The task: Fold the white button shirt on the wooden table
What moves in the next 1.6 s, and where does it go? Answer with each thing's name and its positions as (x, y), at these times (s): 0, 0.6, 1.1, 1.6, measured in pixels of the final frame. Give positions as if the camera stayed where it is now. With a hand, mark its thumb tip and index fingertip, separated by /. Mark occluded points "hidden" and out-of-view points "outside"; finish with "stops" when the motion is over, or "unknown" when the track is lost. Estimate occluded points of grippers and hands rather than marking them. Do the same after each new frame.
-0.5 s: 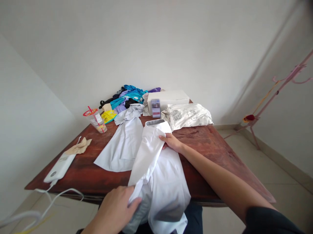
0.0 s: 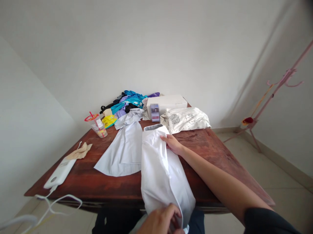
left hand: outside/(181, 223) (161, 189)/(166, 185) (155, 136)/(154, 125) unknown
right hand: (159, 137)/(159, 138) (160, 135)/(160, 137) (161, 135)/(165, 134) (162, 133)/(167, 136)

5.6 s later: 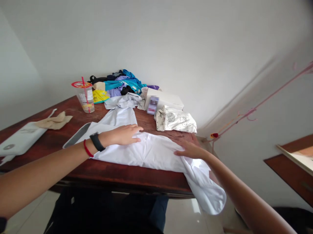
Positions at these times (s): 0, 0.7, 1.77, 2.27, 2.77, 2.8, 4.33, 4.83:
white button shirt: (146, 150) (143, 150) (144, 151) (140, 155) (140, 154) (139, 154) (145, 157) (147, 157)
left hand: (141, 140)/(144, 131) (147, 143)/(147, 137) (146, 143)/(146, 139) (158, 151)/(163, 145) (157, 150)/(157, 146) stops
right hand: (177, 154)/(173, 141) (204, 190)/(201, 169) (217, 198)/(206, 197) (205, 162)/(204, 160) unknown

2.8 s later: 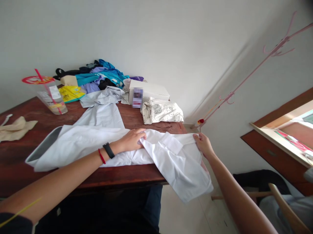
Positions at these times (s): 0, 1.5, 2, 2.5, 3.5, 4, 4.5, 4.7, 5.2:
white button shirt: (126, 152) (135, 153) (135, 154) (134, 154) (134, 153) (130, 155) (127, 152) (127, 151) (130, 149)
right hand: (193, 135)/(192, 138) (180, 138)/(178, 133) (166, 136)/(163, 127) (156, 143)/(155, 134) (185, 145)/(187, 139) (173, 191)/(163, 169) (205, 161)/(201, 158) (207, 146)/(206, 144) (194, 136)/(193, 139)

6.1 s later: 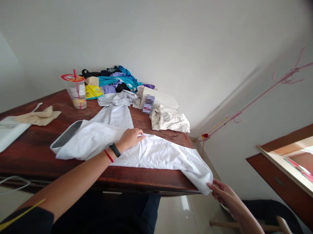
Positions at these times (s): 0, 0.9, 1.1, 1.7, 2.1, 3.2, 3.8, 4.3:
right hand: (206, 182)/(205, 183) (224, 176)/(224, 177) (215, 172)/(209, 176) (219, 158)/(215, 160) (215, 166)/(210, 166) (173, 148)/(172, 141) (186, 150)/(189, 147) (191, 151)/(195, 151)

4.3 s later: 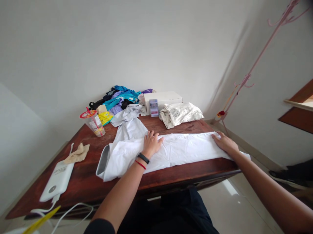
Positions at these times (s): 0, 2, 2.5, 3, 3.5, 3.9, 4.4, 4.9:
white button shirt: (167, 151) (163, 152) (163, 154) (157, 154) (148, 153) (148, 153) (154, 152) (153, 153)
left hand: (162, 139)/(158, 134) (162, 139)/(166, 139) (167, 141)/(171, 142) (173, 145)/(175, 143) (178, 153)/(177, 146) (183, 158)/(184, 146) (198, 158)/(201, 155) (206, 160)/(203, 151)
right hand: (213, 134)/(217, 133) (222, 141)/(227, 143) (221, 139)/(219, 138) (209, 130)/(209, 123) unknown

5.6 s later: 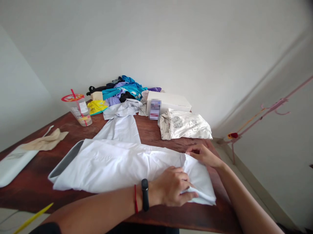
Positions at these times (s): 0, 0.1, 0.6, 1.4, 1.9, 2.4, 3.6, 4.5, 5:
white button shirt: (133, 168) (133, 169) (131, 168) (130, 166) (130, 167) (130, 166) (108, 169) (110, 168) (111, 167)
left hand: (199, 199)/(193, 192) (198, 194)/(190, 191) (195, 184)/(185, 186) (192, 184)/(189, 182) (190, 183)/(194, 170) (189, 183)/(190, 168) (154, 186)/(162, 177) outside/(149, 222) (144, 189)/(150, 188)
right hand: (185, 153)/(185, 157) (185, 153)/(184, 155) (181, 149)/(182, 152) (180, 152)/(180, 155) (180, 150)/(181, 154) (192, 153)/(191, 147) (146, 141)/(145, 137) (135, 158)/(136, 144) (146, 148)/(144, 145)

